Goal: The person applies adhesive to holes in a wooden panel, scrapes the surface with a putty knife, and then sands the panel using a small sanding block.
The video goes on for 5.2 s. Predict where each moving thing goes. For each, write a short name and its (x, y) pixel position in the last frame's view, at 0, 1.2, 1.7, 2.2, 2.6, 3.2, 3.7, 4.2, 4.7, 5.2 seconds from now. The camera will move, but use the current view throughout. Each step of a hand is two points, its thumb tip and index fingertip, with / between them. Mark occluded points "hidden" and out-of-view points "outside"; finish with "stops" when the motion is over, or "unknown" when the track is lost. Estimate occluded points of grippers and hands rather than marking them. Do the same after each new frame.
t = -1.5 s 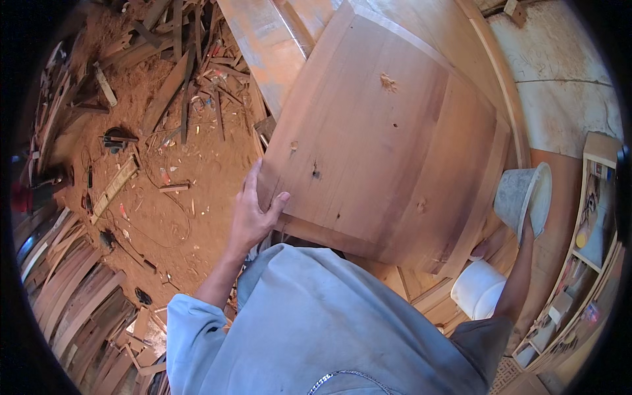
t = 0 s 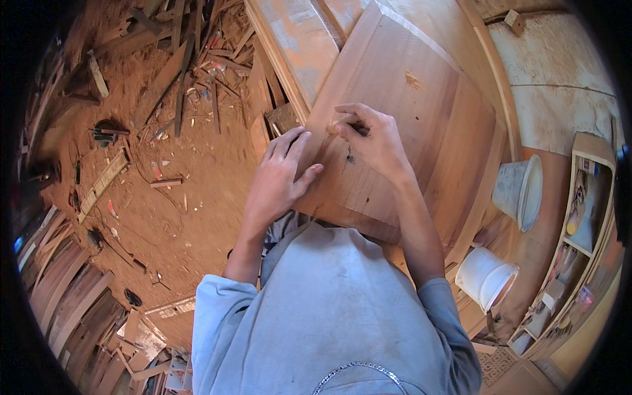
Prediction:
wooden panel: (407, 138) (407, 138) (407, 138) (407, 138) (407, 138) (407, 138) (389, 126) (394, 136) (391, 132) (372, 136)
putty knife: (490, 321) (490, 321) (490, 321) (490, 321) (492, 323) (471, 311) (253, 212) (263, 209) (241, 150) (212, 131)
flat wooden sanding block: hidden hidden hidden hidden hidden hidden (475, 211) (476, 218) (470, 228) (440, 259)
left hand: (317, 168)/(305, 134) (338, 171)/(318, 115) (329, 167)/(323, 118) (314, 157)/(307, 108) (283, 119)/(274, 105) (422, 294)/(437, 271) (263, 199)/(258, 200) (267, 190)/(264, 202) (250, 134)/(248, 144) (223, 111)/(219, 120)
right hand: (340, 128)/(341, 111) (332, 157)/(340, 128) (375, 180)/(404, 159) (429, 306)/(434, 309) (482, 315)/(482, 319) (450, 309)/(464, 293) (475, 210)/(479, 206) (474, 219)/(481, 210) (468, 234)/(475, 225) (438, 263)/(450, 252)

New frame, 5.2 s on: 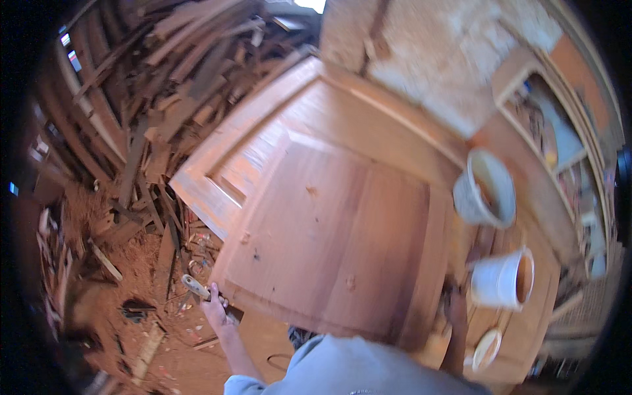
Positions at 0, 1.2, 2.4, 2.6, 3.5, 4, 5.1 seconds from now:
wooden panel: (336, 237) (330, 246) (330, 257) stops
putty knife: (210, 298) (190, 289) (228, 334) (235, 344) (230, 342) stops
flat wooden sanding block: (447, 291) (440, 309) (433, 297) (402, 293) (394, 314) (375, 312) (374, 302)
left hand: (211, 283)/(212, 289) (196, 274)/(198, 276) (227, 319)/(231, 323) (234, 331)/(236, 334) (229, 333)/(235, 318) stops
right hand: (448, 295)/(453, 280) (433, 324)/(448, 304) (424, 340)/(433, 331) (405, 333)/(420, 321) (399, 334)/(403, 314) (383, 333)/(384, 315) (379, 319)/(380, 302)

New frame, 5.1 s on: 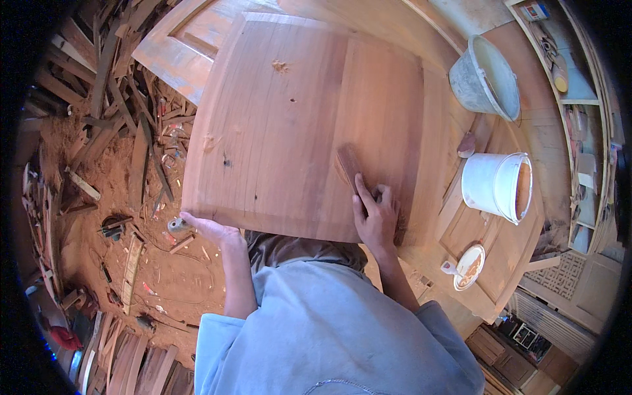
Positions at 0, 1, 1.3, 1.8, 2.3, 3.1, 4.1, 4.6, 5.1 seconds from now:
flat wooden sanding block: (354, 176) (339, 170) (369, 164) (348, 165) (319, 186) (339, 161) (325, 179) (332, 180) (343, 179)
right hand: (357, 200)/(360, 177) (342, 195)/(343, 172) (371, 192)/(374, 171) (349, 193)/(352, 169) (328, 214)/(326, 191) (341, 195)/(340, 170) (338, 206)/(335, 182) (343, 206)/(340, 184) (354, 207)/(350, 187)

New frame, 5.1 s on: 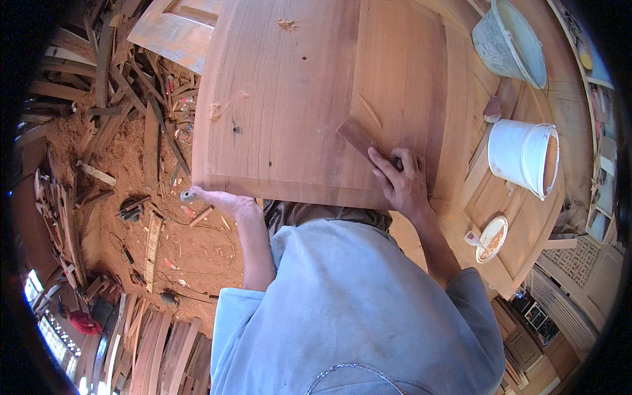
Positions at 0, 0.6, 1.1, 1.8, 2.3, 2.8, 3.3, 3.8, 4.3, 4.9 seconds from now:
wooden panel: (324, 97) (320, 97) (305, 95) (303, 91) (300, 90) (300, 92) (300, 91) (304, 94) (300, 92) (289, 95)
putty knife: (189, 197) (188, 198) (191, 195) (191, 198) (189, 197) (191, 199) (190, 198) (191, 196) (193, 201) (125, 209)
flat wooden sanding block: (362, 141) (368, 126) (286, 20) (288, 21) (280, 23) (280, 32) (282, 47) (283, 22) (288, 17) (333, 18)
left hand: (188, 189)/(201, 170) (189, 190)/(202, 171) (193, 191)/(207, 174) (193, 192)/(207, 175) (189, 193)/(205, 176) (191, 195)/(207, 181) (190, 194)/(204, 178) (193, 194)/(206, 176) (193, 198)/(206, 180) (110, 222)/(114, 189)
right hand: (376, 171)/(371, 150) (382, 154)/(379, 130) (317, 34)/(302, 20) (317, 32)/(303, 20) (308, 40)/(292, 26) (311, 46)/(294, 33) (310, 51)/(295, 38) (308, 38)/(295, 25) (315, 28)/(303, 15) (346, 57)/(347, 26)

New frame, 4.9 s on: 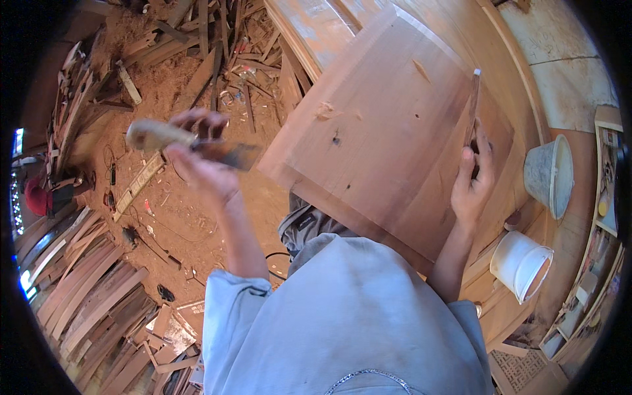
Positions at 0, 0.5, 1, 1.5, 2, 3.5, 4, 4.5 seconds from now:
putty knife: (190, 144) (273, 114) (261, 83) (295, 81) (285, 86) (293, 83) stops
flat wooden sanding block: (473, 114) (404, 153) (396, 153) (401, 152) (405, 152) (396, 149) stops
left hand: (169, 149)/(184, 114) (282, 110)/(275, 98) (278, 87)/(265, 74) (313, 101)/(301, 111) (309, 102)/(293, 119) (314, 100)/(300, 116) stops
right hand: (466, 148)/(475, 124) (404, 188)/(412, 163) (400, 186)/(408, 162) (401, 186)/(411, 163) (404, 187)/(415, 164) (399, 186)/(408, 162) stops

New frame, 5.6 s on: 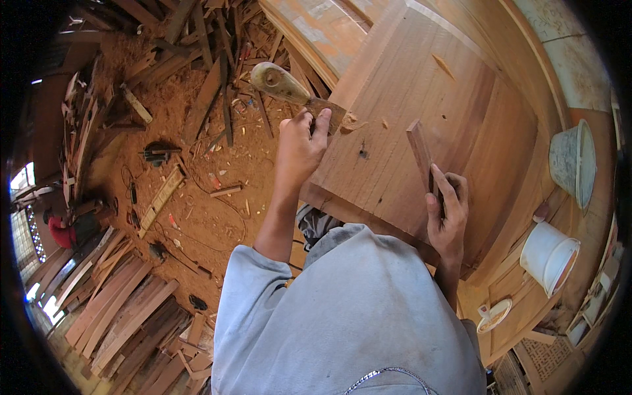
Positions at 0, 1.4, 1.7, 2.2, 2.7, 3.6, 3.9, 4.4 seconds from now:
putty knife: (298, 94) (307, 92) (308, 92) (304, 88) (313, 88) (319, 92) (304, 91) (310, 90)
flat wooden sanding block: (422, 156) (415, 157) (414, 157) (423, 132) (428, 145) (418, 150) stops
left hand: (328, 111)/(315, 132) (332, 112)/(319, 130) (331, 111)/(320, 127) (332, 108)/(323, 125) (336, 109)/(326, 123) (339, 112)/(325, 130) (331, 111)/(318, 130) (335, 111)/(324, 129)
right hand: (427, 194)/(435, 167) (424, 195)/(431, 168) (424, 195)/(431, 168) (436, 171)/(442, 140) (437, 178)/(442, 151) (430, 184)/(436, 157) unknown

